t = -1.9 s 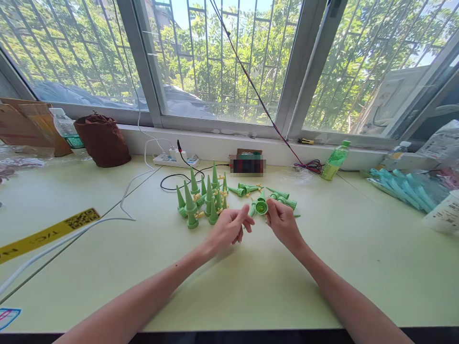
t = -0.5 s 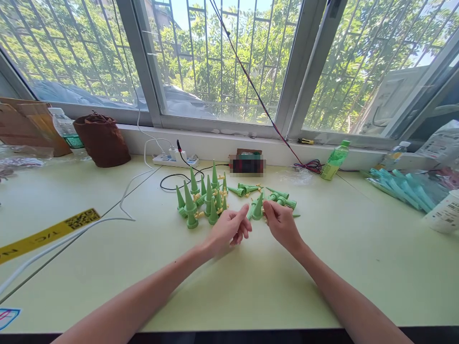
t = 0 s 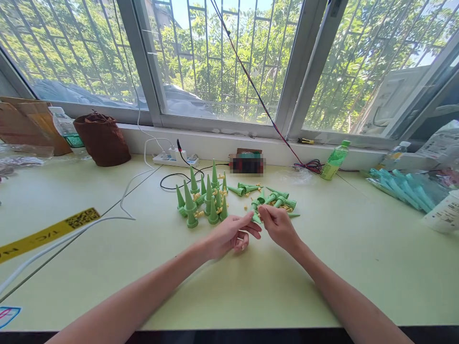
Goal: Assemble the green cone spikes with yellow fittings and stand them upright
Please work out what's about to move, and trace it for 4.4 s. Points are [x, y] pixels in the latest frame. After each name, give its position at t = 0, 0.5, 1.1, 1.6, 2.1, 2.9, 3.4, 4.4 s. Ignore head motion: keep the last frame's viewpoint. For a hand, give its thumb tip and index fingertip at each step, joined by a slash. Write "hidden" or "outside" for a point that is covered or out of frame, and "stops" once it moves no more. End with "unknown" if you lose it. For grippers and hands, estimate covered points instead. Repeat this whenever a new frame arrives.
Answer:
green cone spike with yellow valve: [257, 219] [255, 219] [259, 215] [254, 214] [257, 214] [253, 213] [253, 211] [244, 204]
left hand: [257, 213]/[261, 234] [259, 226]/[252, 227] [253, 206]/[253, 227] [262, 228]/[256, 231] [255, 223]/[253, 231] [255, 215]/[254, 226] [254, 219]/[253, 232] [248, 209]/[244, 215]
right hand: [259, 207]/[267, 223] [258, 206]/[267, 225] [264, 203]/[268, 221] [257, 207]/[268, 227] [256, 206]/[267, 227] [250, 218]/[267, 227] [247, 222]/[266, 230] [258, 205]/[259, 217]

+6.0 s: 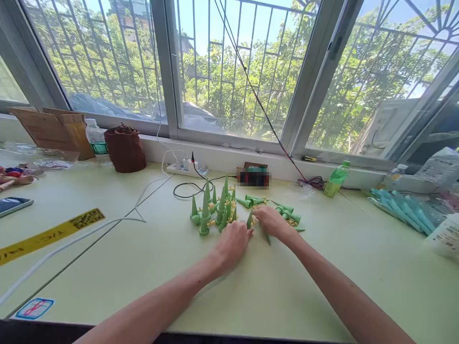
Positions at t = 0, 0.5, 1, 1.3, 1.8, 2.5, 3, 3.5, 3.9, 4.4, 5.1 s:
small yellow fitting: hidden hidden hidden hidden [264, 216] [260, 220] [261, 231] [261, 233] [261, 234] [260, 231] [259, 228]
right hand: [259, 217]/[255, 222] [255, 218]/[253, 221] [254, 218]/[254, 221] [252, 217]/[253, 221] [265, 218]/[264, 219] [263, 226]/[260, 223] [264, 235]/[259, 227] [263, 237]/[258, 227] [264, 238]/[258, 227] [262, 234]/[257, 225] [263, 230]/[255, 225]

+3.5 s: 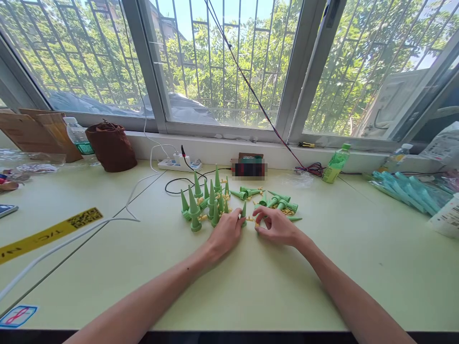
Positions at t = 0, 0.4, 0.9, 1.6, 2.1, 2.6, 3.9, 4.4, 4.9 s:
small yellow fitting: [257, 226] [257, 226] [256, 223] [254, 220] [254, 217] stops
right hand: [259, 229]/[254, 219] [260, 230]/[253, 220] [258, 226]/[253, 218] [258, 222]/[250, 218] [257, 216]/[252, 217] stops

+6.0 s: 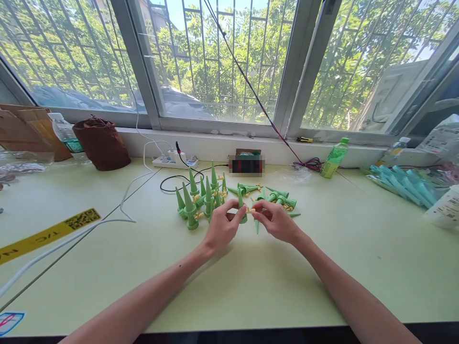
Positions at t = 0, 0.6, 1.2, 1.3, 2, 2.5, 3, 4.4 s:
left hand: [249, 208]/[246, 211] [249, 208]/[247, 210] [249, 209]/[249, 212] [250, 211]/[249, 213] [253, 216]/[251, 213] stops
right hand: [252, 213]/[252, 214] [252, 214]/[253, 215] [252, 213]/[255, 221] [252, 212]/[259, 223] [253, 212]/[260, 223] [252, 214]/[253, 217] [253, 213]/[262, 224] [252, 214]/[254, 219]

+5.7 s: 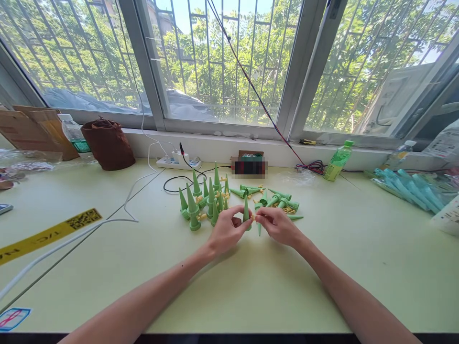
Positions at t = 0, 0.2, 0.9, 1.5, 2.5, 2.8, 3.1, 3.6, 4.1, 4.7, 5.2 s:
left hand: [256, 220]/[253, 219] [255, 220]/[253, 219] [256, 218]/[252, 218] [255, 216]/[252, 216] [255, 217]/[253, 220] [254, 218]/[251, 221] [255, 218]/[251, 221] [256, 219]/[253, 220] [252, 217]/[250, 209] [245, 216]/[244, 201] [252, 228]/[259, 226]
right hand: [256, 216]/[260, 226] [256, 216]/[260, 226] [257, 214]/[260, 224] [255, 215]/[256, 220] [256, 214]/[258, 221] [255, 215]/[259, 221] [255, 215]/[259, 222] [255, 215]/[259, 223] [254, 213]/[257, 223] [257, 211]/[260, 221] [268, 200]/[267, 207]

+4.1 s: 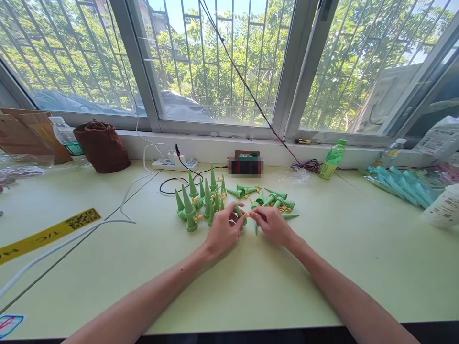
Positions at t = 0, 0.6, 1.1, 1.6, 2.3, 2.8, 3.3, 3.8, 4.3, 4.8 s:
green cone spike with yellow valve: [239, 214] [235, 212] [236, 210] [233, 207] [229, 205] stops
green cone spike: [256, 226] [256, 226] [256, 226] [256, 226] [256, 226] [255, 215] [256, 215] [252, 215] [244, 223] [245, 218]
left hand: [248, 216]/[246, 209] [242, 216]/[240, 201] [249, 228]/[256, 225] [248, 229]/[253, 218] [248, 231]/[251, 216] [255, 235]/[256, 242] [257, 234]/[255, 243] [243, 220]/[251, 204] [242, 224]/[250, 214] [249, 221]/[248, 225]
right hand: [251, 213]/[254, 223] [253, 211]/[256, 220] [264, 200]/[263, 207] [264, 200]/[263, 206] [263, 201]/[262, 207] [259, 208]/[259, 205] [257, 218]/[253, 208] [252, 214]/[252, 209] [246, 225]/[250, 223] [270, 198]/[270, 199]

